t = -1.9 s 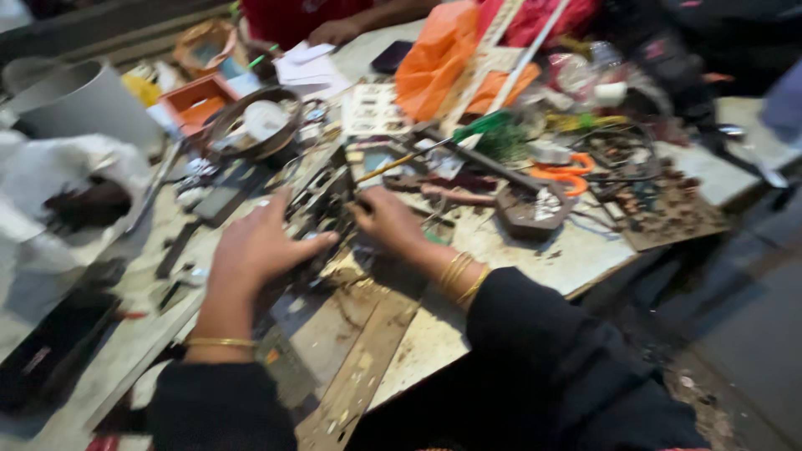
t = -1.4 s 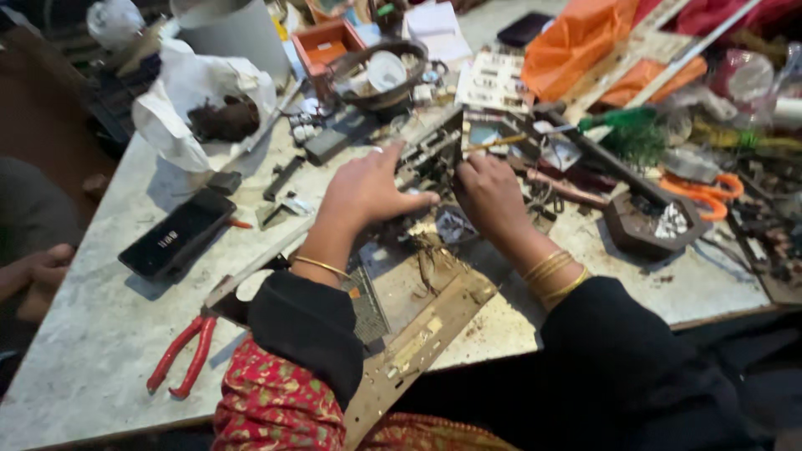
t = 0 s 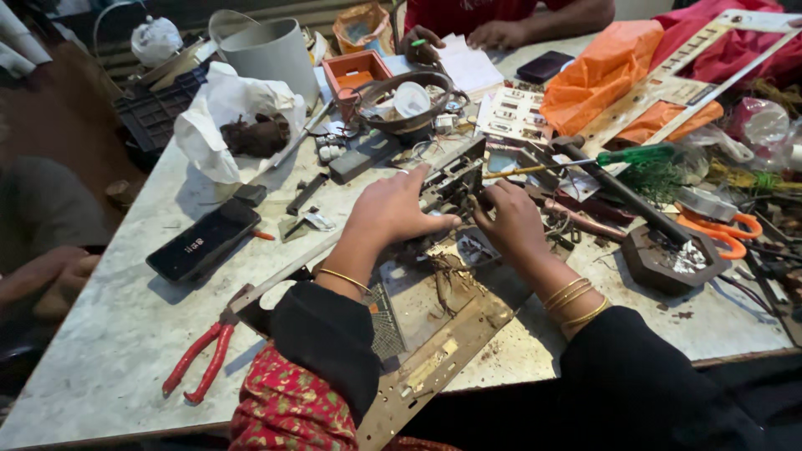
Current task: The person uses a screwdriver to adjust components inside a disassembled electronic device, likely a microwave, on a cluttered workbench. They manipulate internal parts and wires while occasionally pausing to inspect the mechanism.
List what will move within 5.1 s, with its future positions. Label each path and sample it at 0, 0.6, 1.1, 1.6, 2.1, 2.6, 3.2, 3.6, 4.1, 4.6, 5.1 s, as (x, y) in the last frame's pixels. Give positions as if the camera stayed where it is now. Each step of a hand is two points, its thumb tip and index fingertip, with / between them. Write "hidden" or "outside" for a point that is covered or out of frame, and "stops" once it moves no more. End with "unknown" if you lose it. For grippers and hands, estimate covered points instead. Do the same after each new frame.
left hand: (455, 225)/(423, 167) (453, 226)/(421, 168) (453, 224)/(422, 168) (453, 224)/(420, 166) (454, 223)/(422, 167) (455, 223)/(423, 163) (457, 235)/(422, 163) (457, 231)/(421, 163) (455, 231)/(421, 164) (450, 240)/(417, 168) (448, 238)/(416, 169)
right hand: (476, 207)/(484, 202) (473, 209)/(483, 203) (473, 205)/(482, 201) (482, 207)/(486, 201) (474, 207)/(484, 205) (505, 183)/(504, 170) (478, 205)/(487, 202) stops

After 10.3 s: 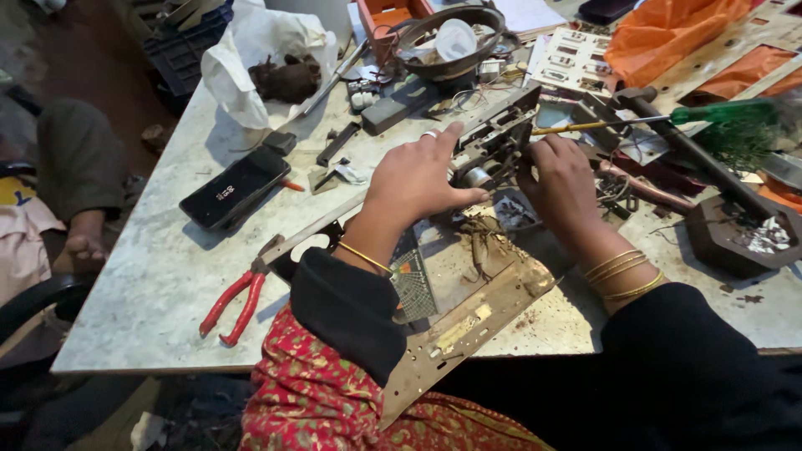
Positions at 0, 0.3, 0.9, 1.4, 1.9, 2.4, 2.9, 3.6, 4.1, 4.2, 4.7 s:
small green screwdriver: hidden hidden hidden hidden (574, 206) (569, 183) (568, 181) (568, 182) (567, 182) (572, 185) (571, 204)
left hand: (484, 201)/(451, 121) (484, 201)/(451, 120) (484, 208)/(451, 121) (455, 204)/(456, 120) (441, 189)/(455, 120) (450, 192)/(459, 119) stops
right hand: (521, 167)/(528, 155) (529, 168)/(532, 158) (521, 164)/(532, 162) (541, 165)/(546, 159) (572, 215)/(589, 197) (577, 187)/(569, 198) (578, 184)/(568, 194) (578, 183)/(568, 192) (576, 185)/(572, 195) (580, 187)/(578, 192) (531, 172)/(541, 163)

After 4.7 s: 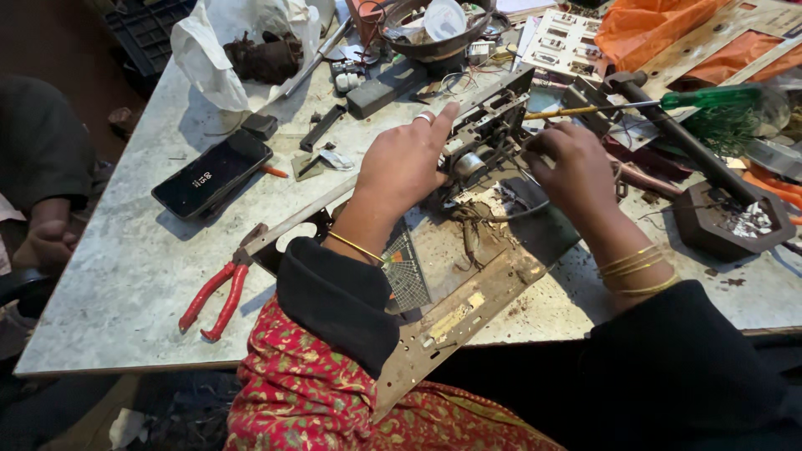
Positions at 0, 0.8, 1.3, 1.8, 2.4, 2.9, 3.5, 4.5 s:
small green screwdriver: (565, 191) (563, 221) (563, 221) (563, 221) (563, 221) (563, 221) hidden hidden
right hand: (525, 158)/(535, 149) (518, 152)/(519, 143) (517, 152)/(529, 145) (515, 150)/(524, 153) (517, 151)/(527, 150) stops

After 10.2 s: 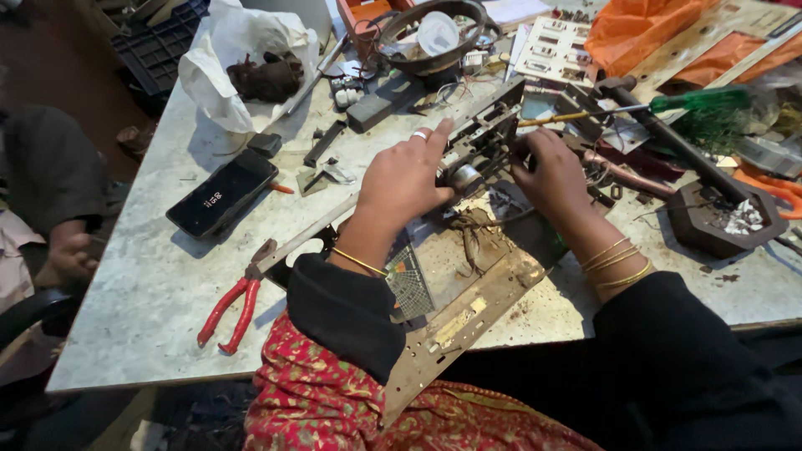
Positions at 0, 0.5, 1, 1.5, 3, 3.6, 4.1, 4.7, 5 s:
small green screwdriver: (559, 230) (559, 230) (614, 161) hidden (562, 201) stops
long green-handled screwdriver with yellow shaft: (639, 108) (639, 108) (639, 108) (639, 108) (639, 108) (657, 123) (538, 241) stops
dark claw hammer: (675, 143) (675, 143) (675, 143) hidden (664, 140) (728, 79) (669, 121) (579, 183) (673, 138)
left hand: (451, 198)/(442, 117) (474, 175)/(448, 118) (467, 174)/(448, 120) (470, 151)/(442, 123) (453, 130)/(439, 103) (450, 143)/(443, 121) (449, 148)/(441, 125) (440, 137)/(432, 121) (423, 138)/(403, 168)
right hand: (512, 162)/(518, 150) (534, 205)/(557, 189) (609, 176)/(621, 168) (596, 140)/(592, 128) (659, 149)/(680, 130) (723, 128)/(733, 107) (745, 148)/(756, 129) (601, 238)/(607, 178) (600, 163)/(621, 90)

